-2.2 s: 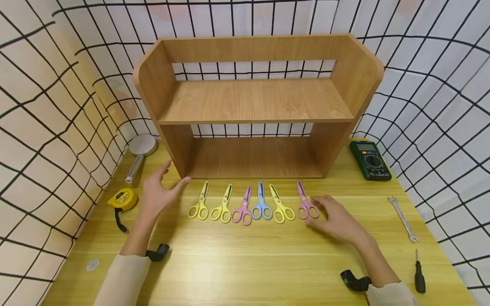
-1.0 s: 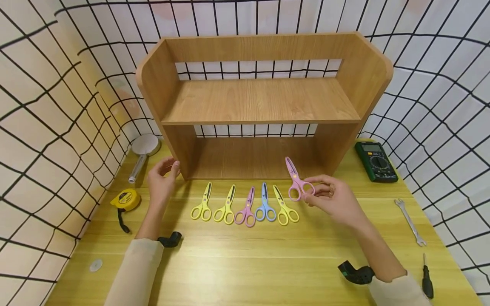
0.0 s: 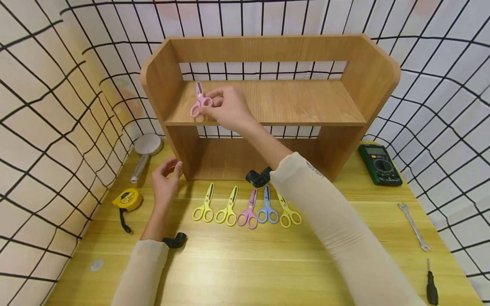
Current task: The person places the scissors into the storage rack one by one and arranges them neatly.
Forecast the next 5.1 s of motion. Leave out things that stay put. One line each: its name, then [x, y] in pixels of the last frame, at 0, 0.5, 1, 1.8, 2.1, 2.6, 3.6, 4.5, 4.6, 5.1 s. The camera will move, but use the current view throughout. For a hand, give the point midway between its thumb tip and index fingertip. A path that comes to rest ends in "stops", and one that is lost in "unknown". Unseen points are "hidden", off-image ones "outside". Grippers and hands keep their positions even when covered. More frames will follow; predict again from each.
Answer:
pink craft scissors: [201, 101] [191, 104] stops
yellow craft scissors: [287, 212] [287, 212] [287, 212] [287, 212] [287, 212] [290, 209] [235, 105] [215, 103] stops
right hand: [206, 105] [195, 111] [228, 122] [290, 204] [298, 219] [299, 215] [244, 111] [226, 106] [231, 105] [272, 150]

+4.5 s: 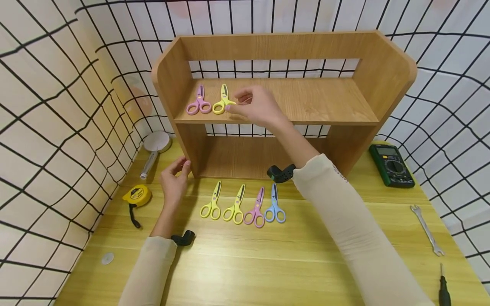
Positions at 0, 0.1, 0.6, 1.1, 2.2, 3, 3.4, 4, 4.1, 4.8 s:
blue craft scissors: [275, 206] [275, 206] [275, 206] [275, 206] [278, 203] [269, 114] [256, 96] [250, 101] stops
right hand: [235, 104] [240, 103] [281, 149] [289, 199] [286, 208] [278, 125] [263, 101] [255, 108] [257, 106] [280, 165]

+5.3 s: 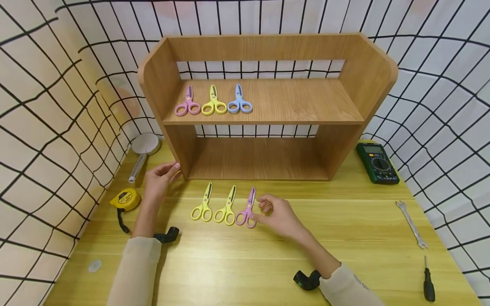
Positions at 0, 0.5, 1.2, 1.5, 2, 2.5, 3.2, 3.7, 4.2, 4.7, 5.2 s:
pink craft scissors: [248, 210] [249, 210] [256, 205] [263, 182] [279, 105] [267, 101] stops
right hand: [258, 208] [253, 220] [264, 211] [274, 192] [288, 113] [275, 103] [279, 111] [265, 170] [239, 206] [231, 217] [237, 211]

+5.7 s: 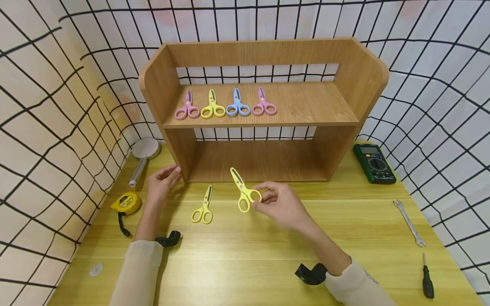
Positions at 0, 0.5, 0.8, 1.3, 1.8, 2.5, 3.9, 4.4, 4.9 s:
yellow craft scissors: [245, 192] [287, 109] [297, 100] [291, 102] stops
yellow craft scissors: [204, 207] [204, 207] [204, 207] [204, 207] [204, 207] [204, 207] [214, 204] [242, 184] [316, 107]
right hand: [257, 196] [298, 117] [306, 104] [299, 109] [291, 127] [227, 196] [220, 209] [252, 189] [325, 114]

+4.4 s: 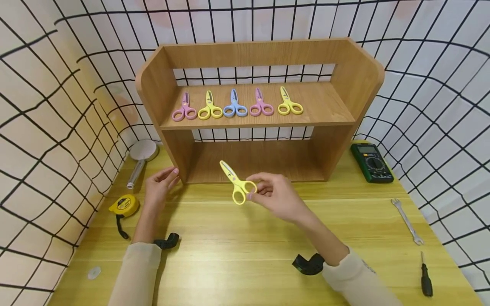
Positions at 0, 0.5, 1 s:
yellow craft scissors: [240, 184] [313, 107] [317, 99]
right hand: [250, 190] [322, 114] [326, 100]

